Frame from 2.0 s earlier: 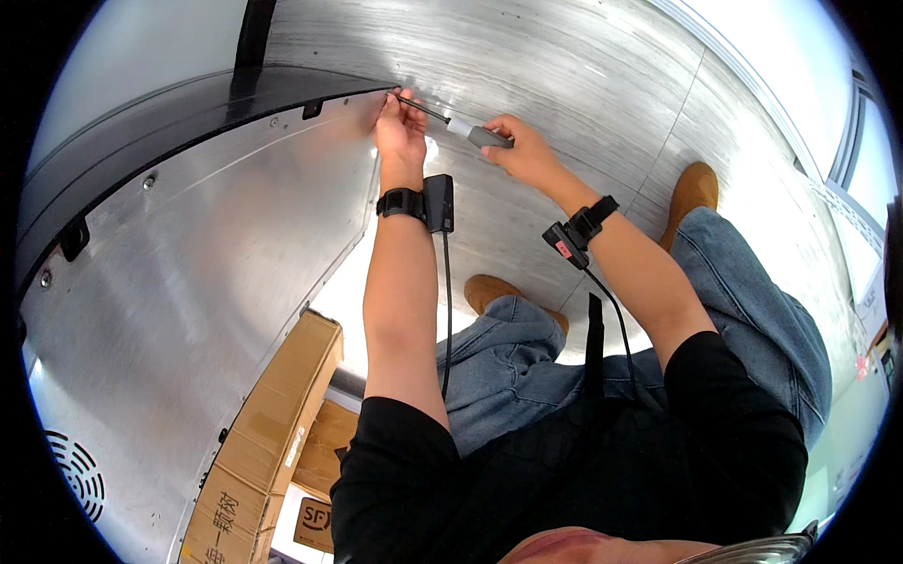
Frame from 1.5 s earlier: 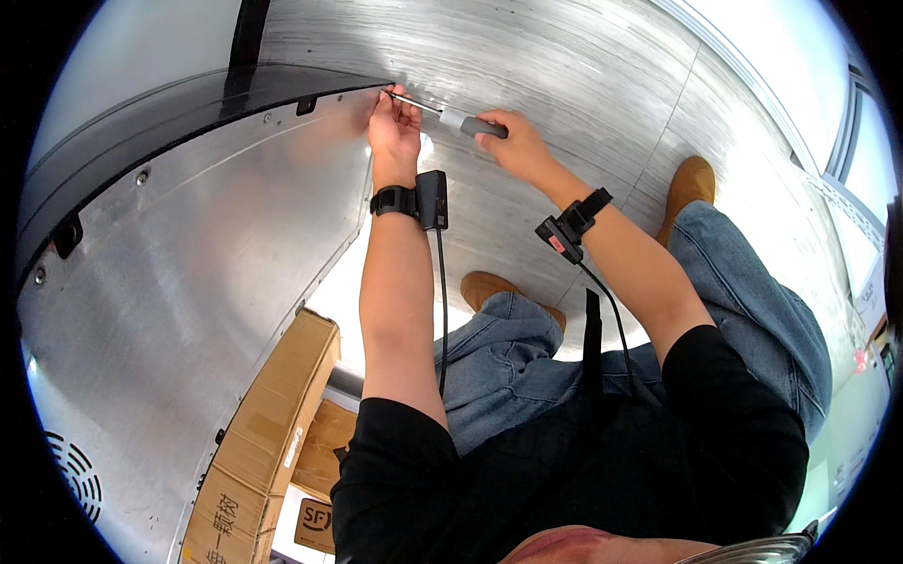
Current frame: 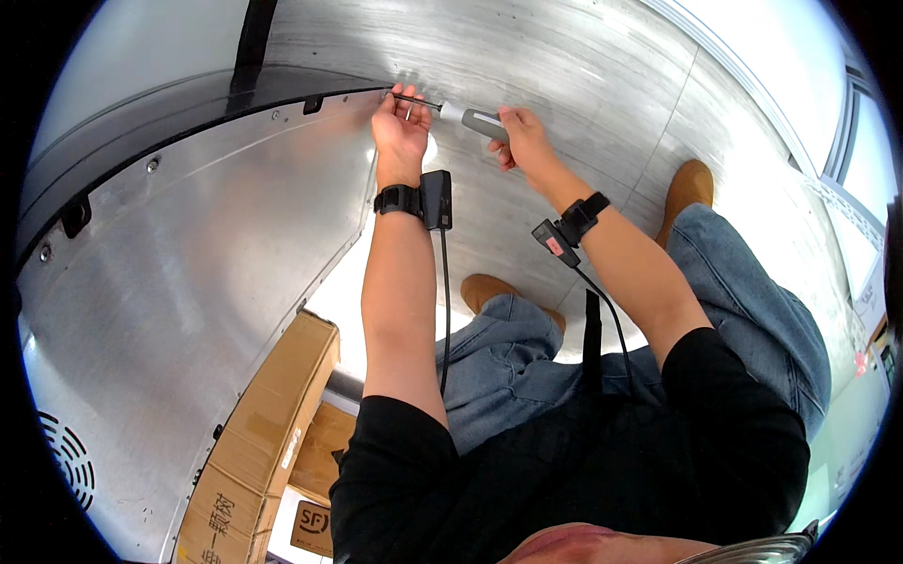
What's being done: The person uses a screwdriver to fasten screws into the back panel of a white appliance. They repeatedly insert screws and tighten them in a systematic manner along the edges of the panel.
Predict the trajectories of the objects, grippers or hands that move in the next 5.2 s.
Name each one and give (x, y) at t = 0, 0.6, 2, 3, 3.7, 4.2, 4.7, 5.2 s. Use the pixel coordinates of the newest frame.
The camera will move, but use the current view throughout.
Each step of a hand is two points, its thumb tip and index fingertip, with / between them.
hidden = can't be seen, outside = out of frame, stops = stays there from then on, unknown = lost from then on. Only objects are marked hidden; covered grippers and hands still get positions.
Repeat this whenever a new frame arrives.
gray and white screwdriver: (453, 113) (456, 113) (750, 27) (524, 325) (376, 487) (324, 429) (302, 413) (293, 405)
small metal screw: hidden hidden outside (436, 210) (329, 428) (290, 386) (277, 368) (268, 355)
left hand: (388, 97)/(401, 87) (390, 95)/(404, 83) outside (423, 199)/(443, 200) (321, 426)/(328, 427) (285, 386)/(292, 384) (271, 368)/(279, 366) (264, 356)/(273, 354)
right hand: (497, 114)/(500, 120) (497, 117)/(497, 126) (772, 80)/(761, 57) (561, 368)/(561, 340) (402, 501)/(395, 490) (337, 443)/(339, 430) (310, 425)/(315, 413) (302, 417)/(306, 406)

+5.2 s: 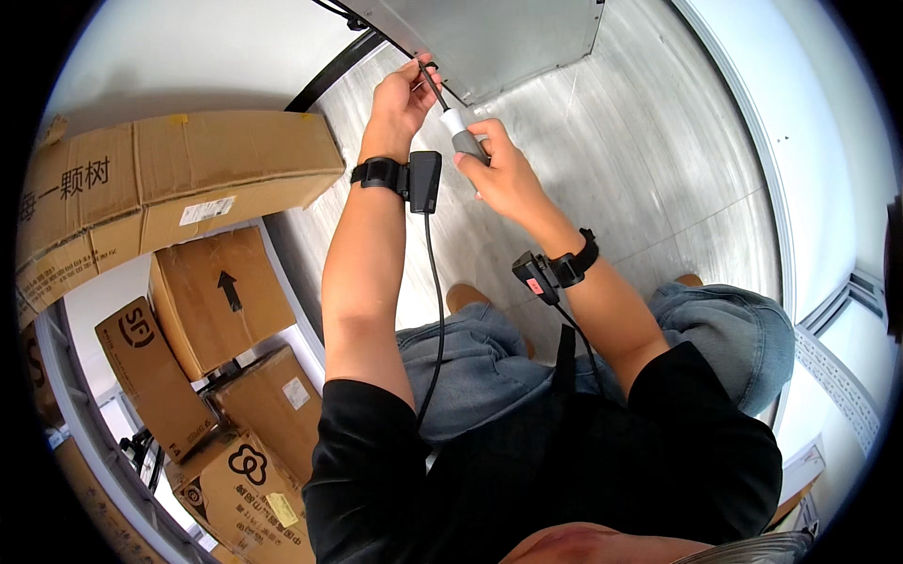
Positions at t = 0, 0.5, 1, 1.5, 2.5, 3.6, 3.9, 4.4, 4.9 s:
right hand: (461, 158)/(473, 138) (459, 151)/(471, 132) (458, 142)/(469, 130) (464, 136)/(464, 140) (470, 127)/(462, 145) (470, 125)/(461, 143) (465, 127)/(464, 143) (455, 139)/(476, 131) (456, 138)/(466, 139)

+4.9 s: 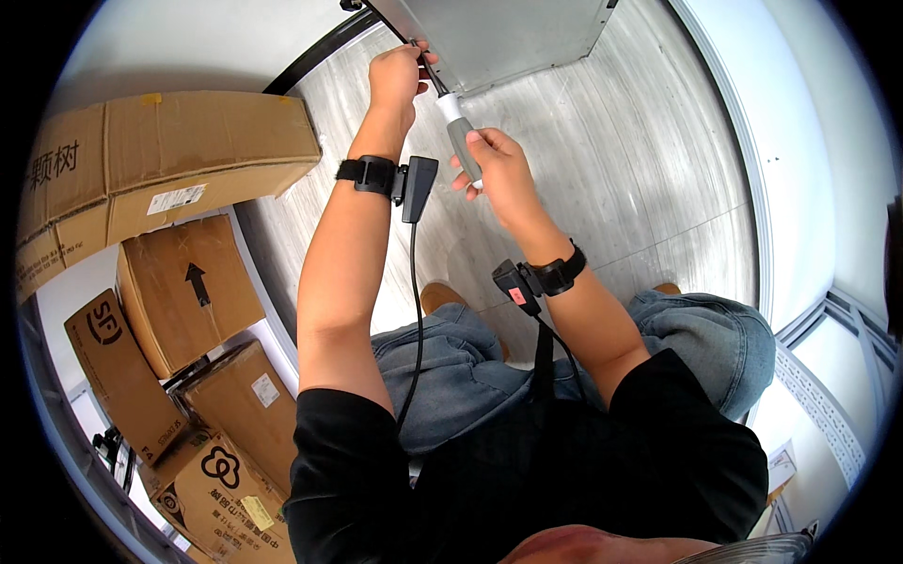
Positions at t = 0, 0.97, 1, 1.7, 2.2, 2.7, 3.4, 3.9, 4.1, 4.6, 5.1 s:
gray and white screwdriver: (450, 110) (472, 116) (477, 113) outside outside outside (596, 139) (547, 142) (516, 148) (490, 143) (487, 139)
small metal screw: hidden hidden hidden hidden hidden outside (521, 84) (492, 98) (474, 96) (463, 82) (461, 82)
left hand: (413, 47)/(430, 44) (422, 43)/(440, 43) (427, 42)/(445, 41) outside outside outside (516, 81)/(526, 82) (485, 94)/(494, 94) (468, 97)/(476, 93) (458, 82)/(470, 81) (456, 78)/(469, 77)
right hand: (460, 138)/(468, 138) (491, 134)/(490, 153) (499, 131)/(496, 150) outside outside outside (619, 159)/(614, 149) (560, 162)/(568, 150) (524, 175)/(534, 161) (494, 176)/(504, 164) (490, 170)/(501, 161)

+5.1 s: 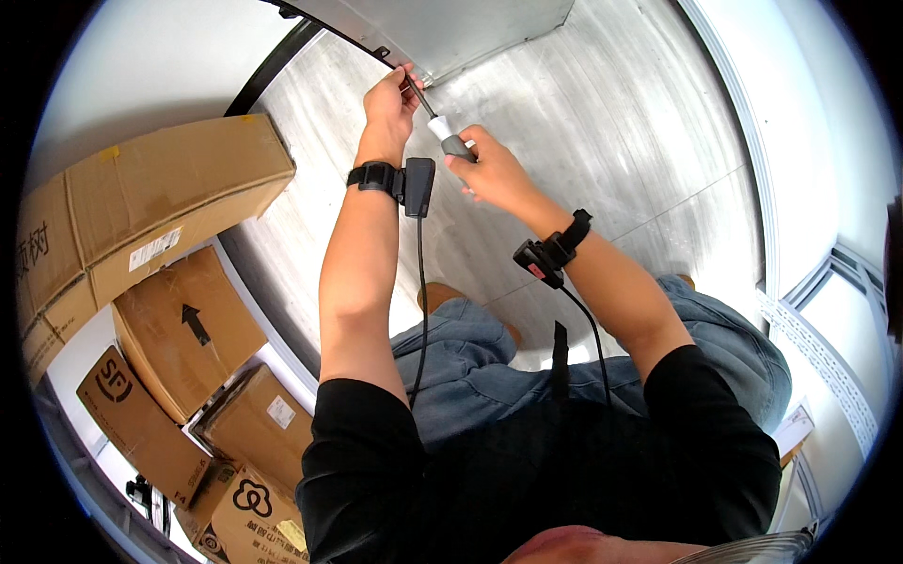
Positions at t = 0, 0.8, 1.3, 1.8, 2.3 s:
left hand: (398, 69)/(412, 65) (401, 76)/(414, 67) (406, 82)/(419, 75) (412, 85)/(422, 82) (417, 81)/(426, 79)

